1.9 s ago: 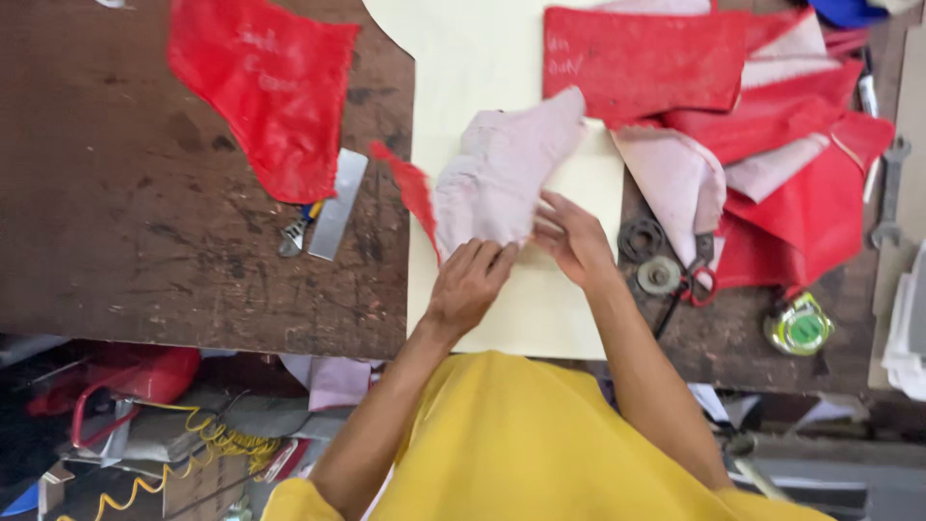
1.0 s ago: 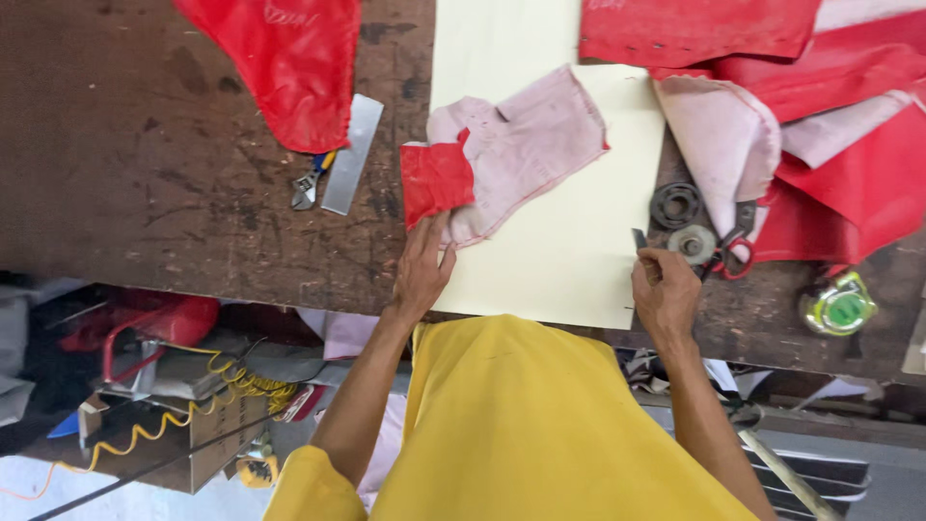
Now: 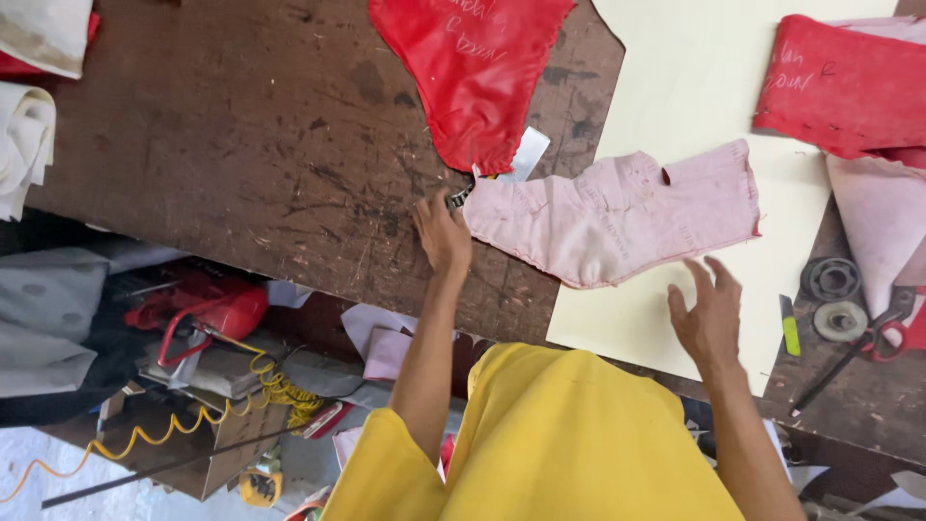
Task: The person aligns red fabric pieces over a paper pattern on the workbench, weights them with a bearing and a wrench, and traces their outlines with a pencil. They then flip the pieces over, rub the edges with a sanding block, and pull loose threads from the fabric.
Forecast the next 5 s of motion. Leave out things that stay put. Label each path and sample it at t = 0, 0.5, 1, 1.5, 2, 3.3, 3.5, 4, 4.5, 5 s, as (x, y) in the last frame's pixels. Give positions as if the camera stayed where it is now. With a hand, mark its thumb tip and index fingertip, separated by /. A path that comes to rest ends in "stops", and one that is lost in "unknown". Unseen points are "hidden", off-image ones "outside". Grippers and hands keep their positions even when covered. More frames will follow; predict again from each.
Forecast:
red leather piece with pink backing: (611, 220) (615, 213) (644, 235) stops
left hand: (463, 210)/(450, 187) (488, 194)/(473, 172) (507, 201)/(493, 182) (513, 208)/(498, 177) (513, 208)/(502, 172) (514, 207)/(500, 171) (514, 206)/(500, 172) (513, 209)/(500, 174) (510, 210)/(499, 177) (624, 314)/(631, 304)
right hand: (671, 290)/(688, 260) (651, 308)/(658, 293) (664, 297)/(667, 289) (670, 305)/(674, 295) (671, 305)/(676, 294) (672, 304)/(678, 292) (672, 303)/(678, 292) (673, 303)/(678, 290) (712, 311)/(717, 299) (821, 371)/(848, 375)

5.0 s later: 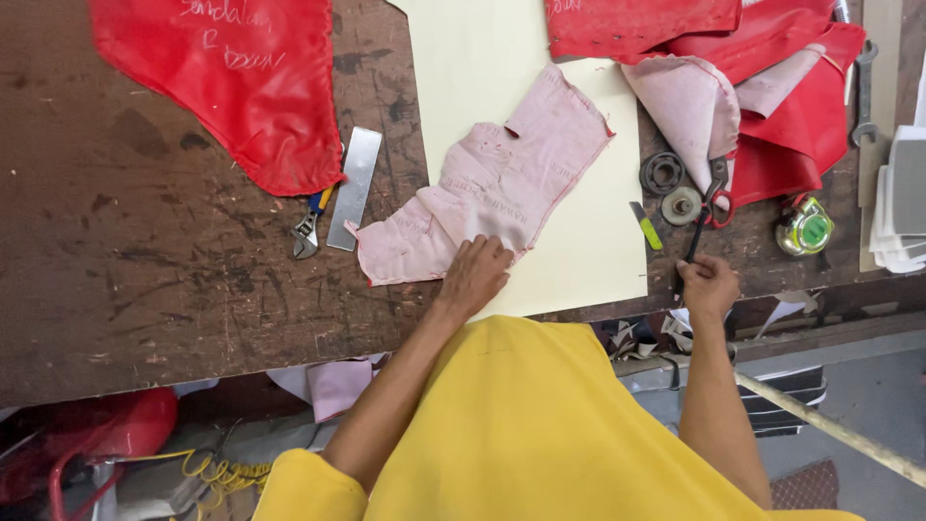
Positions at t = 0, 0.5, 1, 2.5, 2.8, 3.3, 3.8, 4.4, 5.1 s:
red leather piece with pink backing: (492, 191) (490, 192) (479, 187) (476, 187) stops
black pencil: (692, 249) (619, 214) (541, 208) (537, 207) (534, 210) (534, 210) (541, 201) (524, 224) (519, 226)
left hand: (503, 273)/(506, 262) (492, 276)/(494, 268) (467, 271)/(470, 265) (477, 278)/(490, 262) (474, 276)/(490, 262) (472, 279)/(489, 264) (467, 277)/(478, 261) (463, 287)/(465, 273) (456, 290)/(472, 274)
right hand: (676, 253)/(697, 247) (601, 221)/(605, 232) (513, 220)/(514, 221) (514, 232)/(516, 228) (513, 234)/(515, 229) (513, 236)/(516, 232) (511, 222)/(514, 222) (490, 234)/(490, 236) (487, 244)/(488, 246)

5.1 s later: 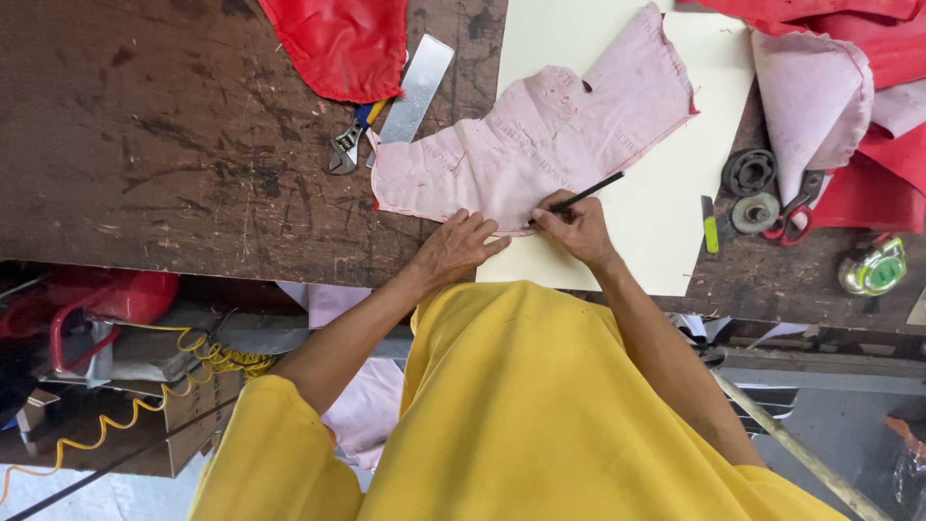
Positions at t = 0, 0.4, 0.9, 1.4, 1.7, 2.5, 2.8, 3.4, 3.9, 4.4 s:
black pencil: (576, 198) (575, 199) (569, 203) (569, 204) (580, 191) (483, 176) (336, 156) (300, 126) stops
blade with lime-green handle: (709, 226) (709, 226) (709, 226) (709, 226) (709, 226) (709, 226) (709, 226) (709, 226) (707, 231) (698, 242)
left hand: (488, 248)/(509, 235) (488, 246)/(512, 226) (487, 245)/(505, 231) (488, 246)/(505, 234) (489, 245)/(504, 236) (482, 194)/(480, 186) (338, 130)/(320, 130) (506, 187)/(510, 182) (551, 230)/(554, 219) (524, 233)/(530, 224)
right hand: (534, 209)/(535, 210) (532, 213)/(534, 215) (528, 218)/(531, 218) (527, 219)/(531, 219) (535, 207)/(536, 211) (489, 248)/(497, 233) (537, 232)/(539, 220) (700, 238)/(722, 225) (697, 231)/(723, 217) (689, 233)/(719, 217)

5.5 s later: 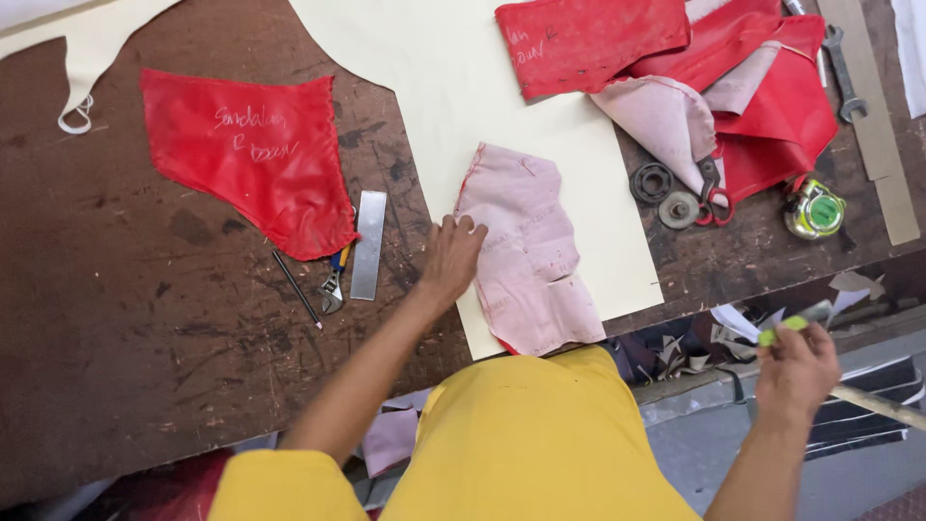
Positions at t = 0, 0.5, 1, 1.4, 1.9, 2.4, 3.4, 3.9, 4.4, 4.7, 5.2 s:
red leather piece with pink backing: (521, 246) (540, 225) (562, 172) (545, 184) (530, 185) (527, 175) (527, 175) (522, 204) (529, 216) (530, 222) (530, 227)
black pencil: (295, 287) (295, 287) (295, 287) (295, 287) (295, 287) (295, 287) (529, 206) (566, 56) (557, 52) (554, 56) (547, 57)
blade with lime-green handle: (793, 324) (670, 249) (642, 210) (566, 151) (538, 134) (549, 128) (610, 192) stops
left hand: (469, 245)/(479, 232) (539, 131)/(537, 119) (536, 206)/(525, 178) (522, 212)/(511, 192) (487, 148)/(487, 144) (471, 154)/(465, 144) (534, 196)/(530, 187) (531, 123)/(512, 107) (543, 138)/(513, 118) (543, 138)/(506, 122) (543, 139)/(506, 123)
right hand: (783, 325)/(804, 314) (664, 254)/(671, 223) (636, 200)/(621, 186) (560, 143)/(549, 124) (533, 121)/(531, 102) (550, 115)/(543, 102) (562, 196)/(547, 191) (545, 64)/(544, 67) (531, 80)/(533, 78) (528, 88)/(533, 84) (523, 87)/(528, 84)

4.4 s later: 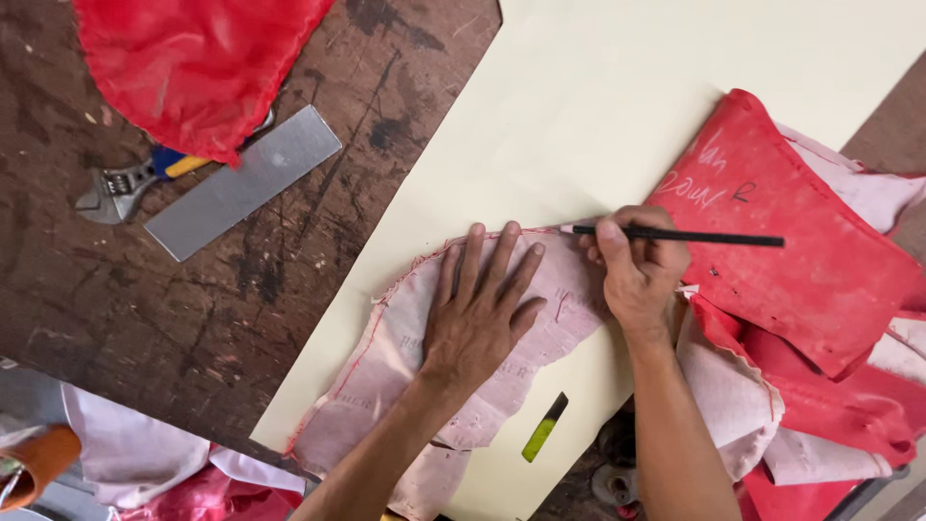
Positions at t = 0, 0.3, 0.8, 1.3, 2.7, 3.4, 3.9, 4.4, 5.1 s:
red leather piece with pink backing: (434, 347) (428, 353) (426, 352) (426, 352) (428, 373) (474, 325) (460, 338) (460, 338) (471, 337)
black pencil: (673, 234) (667, 239) (662, 243) (690, 231) (572, 251) (586, 240) (66, 263) (32, 134) (32, 134)
blade with lime-green handle: (544, 428) (544, 428) (544, 428) (544, 428) (544, 428) (544, 428) (544, 428) (523, 429) (542, 368)
left hand: (541, 302)/(536, 244) (541, 302)/(524, 237) (539, 302)/(523, 238) (512, 297)/(493, 258) (484, 304)/(448, 250) (447, 331)/(415, 288) (31, 174)/(32, 173) (376, 268)/(381, 252) (520, 241)/(524, 238)
right hand: (608, 226)/(613, 224) (594, 230)/(604, 233) (590, 225)/(599, 229) (620, 218)/(628, 221) (492, 236)/(506, 235) (530, 257)/(529, 267) (469, 361)/(483, 342) (517, 429)/(547, 415) (556, 363)/(569, 338)

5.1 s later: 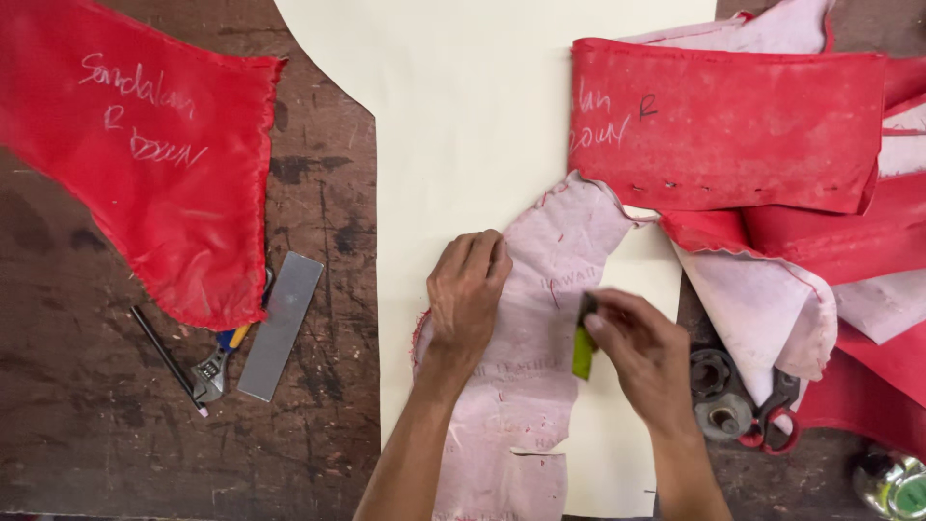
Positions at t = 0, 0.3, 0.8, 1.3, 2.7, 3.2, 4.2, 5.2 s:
red leather piece with pink backing: (528, 340) (520, 348) (521, 355) stops
blade with lime-green handle: (584, 337) (531, 255) (526, 266) (522, 265) (523, 266) (512, 256) (517, 265) (524, 270)
left hand: (499, 246)/(499, 243) (499, 252)/(495, 237) (499, 252)/(486, 239) (498, 252)/(484, 241) (497, 260)/(482, 246) (496, 259)/(479, 245) stops
right hand: (592, 327)/(593, 299) (529, 236)/(524, 211) (518, 248)/(509, 226) stops

